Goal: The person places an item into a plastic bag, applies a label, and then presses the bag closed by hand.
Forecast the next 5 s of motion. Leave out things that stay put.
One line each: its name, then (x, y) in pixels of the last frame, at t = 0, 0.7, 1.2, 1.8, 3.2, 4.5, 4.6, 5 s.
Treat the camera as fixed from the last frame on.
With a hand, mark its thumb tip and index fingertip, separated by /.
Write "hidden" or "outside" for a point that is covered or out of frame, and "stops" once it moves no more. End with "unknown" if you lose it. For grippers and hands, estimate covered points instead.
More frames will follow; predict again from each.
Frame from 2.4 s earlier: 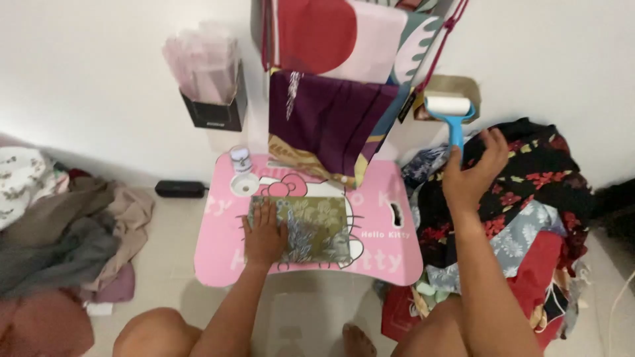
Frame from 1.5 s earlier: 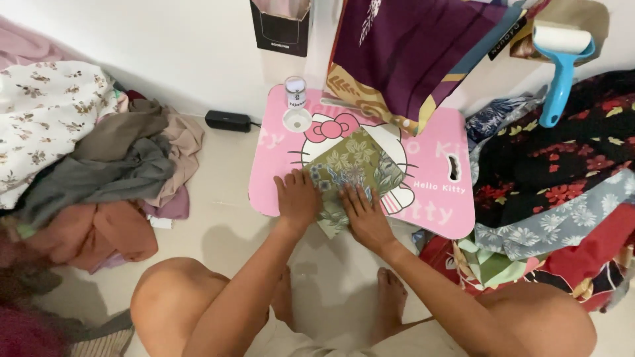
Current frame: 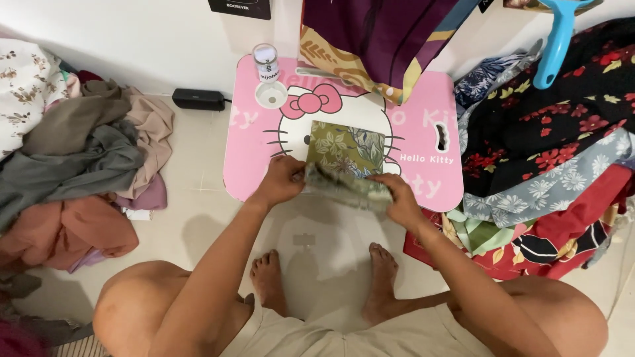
folded olive floral scarf: (347, 167) (347, 154) (351, 152) (346, 154) (342, 165) stops
left hand: (301, 182)/(300, 182) (320, 161)/(309, 168) (331, 166)/(318, 155) (322, 150)/(311, 150) (313, 149)/(301, 159) (336, 172)/(333, 143) (336, 173)/(332, 142) (336, 173)/(324, 138)
right hand: (387, 203)/(368, 180) (377, 167)/(379, 177) (371, 166)/(377, 158) (369, 154)/(382, 163) (370, 151)/(379, 160) (338, 170)/(341, 147) (338, 170)/(342, 145) (341, 170)/(353, 140)

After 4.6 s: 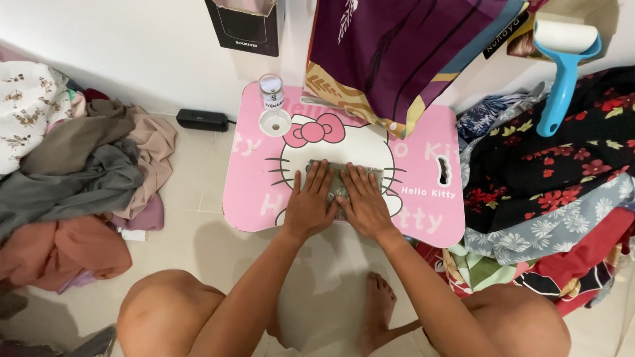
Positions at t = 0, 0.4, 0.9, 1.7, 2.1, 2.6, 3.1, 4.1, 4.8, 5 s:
folded olive floral scarf: (341, 189) (340, 188) (345, 187) (343, 174) (349, 181) (348, 175) (360, 190) (339, 186) stops
blue lint roller: (566, 69) (566, 69) (566, 69) (566, 69) (566, 69) (566, 69) (566, 69) (587, 61) (339, 192) (331, 184)
left hand: (336, 199)/(332, 169) (336, 199)/(324, 164) (337, 195)/(321, 162) (342, 192)/(314, 169) (338, 197)/(313, 183) (340, 211)/(316, 184) (361, 231)/(347, 191) (359, 233)/(365, 194) (358, 223)/(369, 205) (357, 222)/(367, 208)
right hand: (338, 196)/(342, 172) (341, 196)/(353, 166) (361, 195)/(378, 157) (356, 210)/(359, 171) (371, 191)/(383, 156) (345, 203)/(346, 173) (384, 186)/(381, 174) (557, 103)/(597, 73) (361, 205)/(350, 187) (350, 199)/(342, 179)

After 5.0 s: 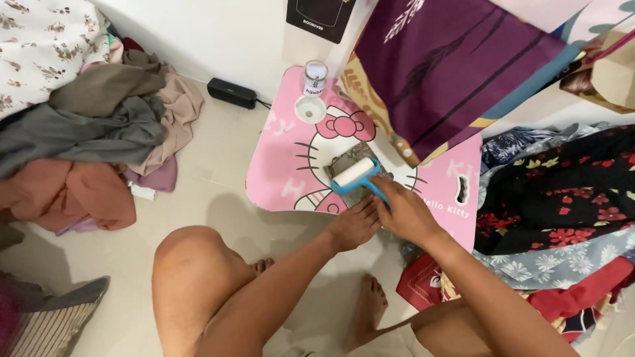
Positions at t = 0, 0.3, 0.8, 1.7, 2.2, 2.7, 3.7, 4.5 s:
blue lint roller: (362, 180) (350, 164) (361, 177) (360, 152) (360, 184) (356, 173) (370, 180) (414, 153)
left hand: (371, 224)/(384, 211) (376, 221)/(387, 212) (376, 219)/(388, 209) (375, 222)/(388, 209) (374, 220)/(383, 212) (375, 221)/(387, 210) (376, 221)/(390, 209) (374, 220)/(385, 198)
right hand: (377, 200)/(372, 178) (363, 182)/(357, 160) (380, 194)/(370, 175) (376, 168)/(368, 149) (379, 201)/(368, 181) (377, 192)/(366, 169) (389, 198)/(381, 177) (430, 173)/(427, 151)

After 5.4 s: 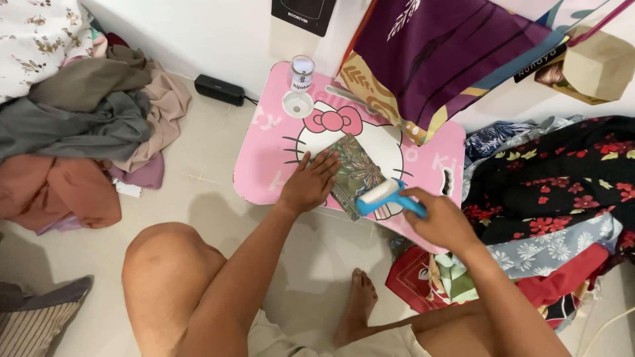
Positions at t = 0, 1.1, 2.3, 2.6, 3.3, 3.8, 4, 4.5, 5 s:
blue lint roller: (389, 199) (365, 188) (386, 202) (370, 180) (382, 178) (384, 196) (365, 180) (382, 204) (401, 163)
left hand: (334, 179)/(340, 162) (336, 180)/(339, 161) (334, 175)/(336, 156) (334, 174)/(335, 156) (333, 174)/(335, 155) (333, 173)/(335, 155) (333, 173)/(335, 156) (335, 174)/(336, 156) (365, 232)/(375, 206)
right hand: (410, 215)/(401, 197) (380, 207)/(374, 189) (404, 218)/(397, 202) (384, 200)/(379, 181) (397, 199)/(393, 180) (401, 214)/(396, 199) (380, 201)/(376, 184) (400, 223)/(394, 208) (418, 190)/(413, 166)

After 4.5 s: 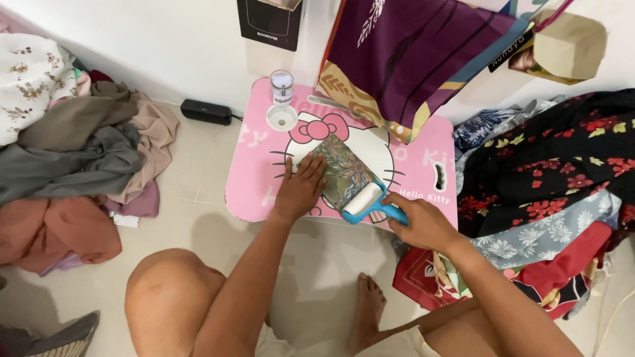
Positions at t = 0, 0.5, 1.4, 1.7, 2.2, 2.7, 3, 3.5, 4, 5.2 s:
blue lint roller: (373, 205) (386, 163) (329, 156) (357, 171) (331, 146) (339, 179) (319, 163) (342, 179) (313, 153) (345, 178)
left hand: (326, 180)/(326, 163) (361, 234)/(368, 207) (367, 232)/(377, 204) (368, 228)/(374, 190) (361, 212)/(373, 193) (360, 210)/(363, 198) (361, 209)/(367, 199) (361, 209)/(369, 196) (360, 212)/(370, 196) (366, 207)/(374, 193)
right hand: (393, 221)/(386, 207) (406, 187)/(398, 165) (348, 171)/(338, 155) (376, 182)/(366, 169) (346, 160)/(338, 144) (355, 189)/(345, 177) (336, 175)/(325, 161) (361, 189)/(349, 176) (330, 167)/(319, 152) (362, 186)/(351, 174)

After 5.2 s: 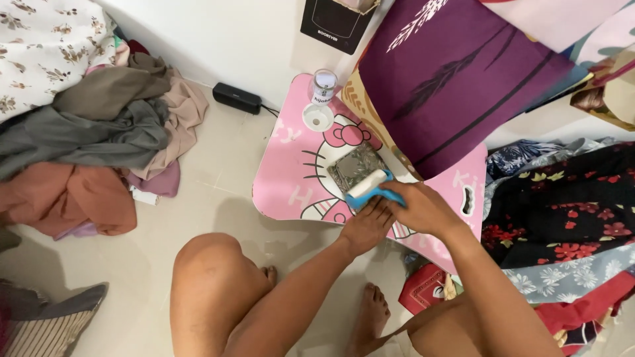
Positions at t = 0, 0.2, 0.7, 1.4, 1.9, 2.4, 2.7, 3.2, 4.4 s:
blue lint roller: (375, 191) (365, 178) (379, 154) (386, 211) (379, 192) (390, 219) (386, 199) (390, 214) (406, 198)
left hand: (386, 222)/(396, 209) (389, 222)/(394, 213) (385, 230)/(389, 203) (339, 184)/(341, 166) (339, 185)/(341, 166) (343, 186)/(341, 167) (343, 186)/(341, 167) (341, 186)/(342, 166) (351, 196)/(340, 166)
right hand: (393, 202)/(381, 188) (380, 193)/(369, 178) (393, 175)/(386, 155) (401, 226)/(392, 209) (394, 210)/(385, 192) (408, 236)/(395, 220) (404, 217)/(395, 199) (407, 230)/(396, 213) (423, 218)/(414, 199)

